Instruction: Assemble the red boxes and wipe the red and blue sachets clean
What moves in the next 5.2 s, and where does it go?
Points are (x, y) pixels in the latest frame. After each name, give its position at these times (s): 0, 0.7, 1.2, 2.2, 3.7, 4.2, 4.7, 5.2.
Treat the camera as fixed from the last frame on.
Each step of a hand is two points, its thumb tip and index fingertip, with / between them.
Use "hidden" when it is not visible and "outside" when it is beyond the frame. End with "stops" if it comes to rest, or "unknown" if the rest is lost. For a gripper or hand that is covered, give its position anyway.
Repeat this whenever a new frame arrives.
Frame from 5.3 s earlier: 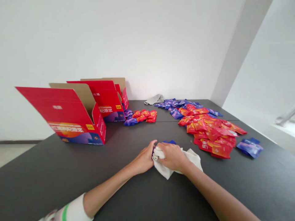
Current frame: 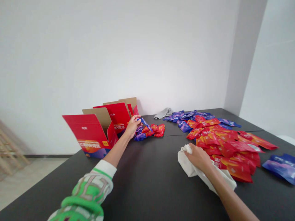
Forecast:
white cloth: (198, 168) (200, 170) (200, 168) (184, 178) (184, 177) (188, 169) (188, 169) (188, 178)
blue sachet: (143, 123) (153, 126) stops
blue sachet: (184, 126) (184, 126) (186, 126) (160, 167) (164, 180) (167, 176) (166, 175) (165, 175)
left hand: (142, 120)/(141, 117) (171, 129)/(169, 124) (190, 129)/(186, 123) (160, 177)/(161, 169) (165, 187)/(160, 155) (164, 185)/(161, 158) (165, 185)/(161, 156) (164, 187)/(161, 156)
right hand: (186, 151)/(189, 151) (186, 156)/(187, 152) (186, 158)/(186, 151) (165, 169)/(166, 162) (169, 168)/(170, 160) (177, 157)/(179, 154) (177, 157)/(179, 153) (168, 169)/(169, 165)

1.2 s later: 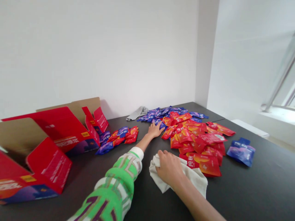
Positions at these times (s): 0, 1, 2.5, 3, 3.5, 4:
white cloth: (175, 175) (156, 199) (156, 197) (162, 181) (161, 181) (160, 198)
blue sachet: (161, 126) (124, 194) (129, 212) (133, 204) (132, 203) (130, 204)
left hand: (164, 129)/(161, 122) (124, 209)/(124, 196) outside/(126, 175) outside/(127, 179) outside/(126, 175) outside/(126, 176)
right hand: (159, 167)/(159, 159) (132, 193)/(133, 182) (137, 190)/(139, 178) (149, 170)/(152, 165) (148, 169)/(152, 162) (134, 194)/(137, 186)

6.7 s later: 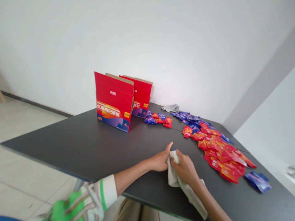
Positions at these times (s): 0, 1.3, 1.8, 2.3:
white cloth: (180, 179) (184, 162) (183, 159) (183, 156)
left hand: (172, 169)/(174, 143) (188, 127)/(186, 120) (198, 129)/(194, 122) (199, 133)/(195, 126)
right hand: (175, 158)/(175, 158) (186, 159)/(185, 150) unknown

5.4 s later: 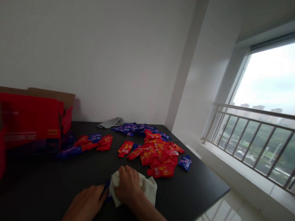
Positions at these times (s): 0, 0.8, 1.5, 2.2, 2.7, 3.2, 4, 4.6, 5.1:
white cloth: (136, 188) (146, 183) (140, 187) (137, 190) (137, 192) (142, 183) (128, 198) (122, 211) (127, 220)
blue sachet: hidden (105, 169) (99, 138) stops
blue sachet: (136, 147) (136, 147) (136, 147) (136, 147) (134, 151) (120, 151) outside outside (109, 204)
right hand: (121, 185)/(122, 174) (141, 168)/(143, 167) (134, 175)/(135, 171) (131, 183)/(128, 174) (131, 182)/(129, 173) (140, 166)/(141, 165) (107, 200)/(107, 194) (109, 205)/(108, 196) (108, 214)/(105, 203)

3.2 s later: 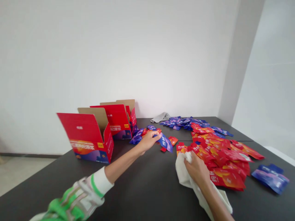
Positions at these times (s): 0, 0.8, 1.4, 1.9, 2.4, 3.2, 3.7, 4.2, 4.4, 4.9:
white cloth: (191, 178) (177, 189) (173, 199) (178, 210) (195, 189) (193, 191) (194, 191) (194, 189) (187, 184) (182, 201)
blue sachet: (165, 142) (155, 198) (154, 200) (163, 185) (146, 167) (148, 136) stops
red sachet: (171, 142) (171, 142) (171, 142) (171, 142) (171, 142) (171, 142) (171, 143) (162, 152) (160, 172) (168, 173)
left hand: (163, 137)/(161, 143) (143, 201)/(143, 203) (145, 199)/(147, 201) (147, 198)/(149, 198) (135, 167)/(133, 173) (148, 141)/(149, 139) (173, 151)/(169, 140) (160, 166)/(158, 149) (158, 184)/(160, 170) (156, 193)/(163, 183)
right hand: (187, 160)/(188, 158) (160, 183)/(160, 177) (162, 187)/(160, 179) (161, 195)/(158, 185) (185, 171)/(188, 170) (183, 174)/(182, 168) (182, 174)/(182, 166) (184, 169)/(186, 168) (177, 170)/(178, 170) (164, 181)/(163, 173)

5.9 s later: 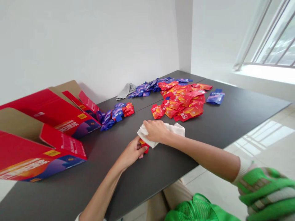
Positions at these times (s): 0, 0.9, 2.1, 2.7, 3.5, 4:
white cloth: (159, 133) (160, 136) (161, 129) (162, 137) (164, 127) (163, 139)
red sachet: (145, 145) (146, 144) (148, 140) (150, 125) (148, 138) (149, 128)

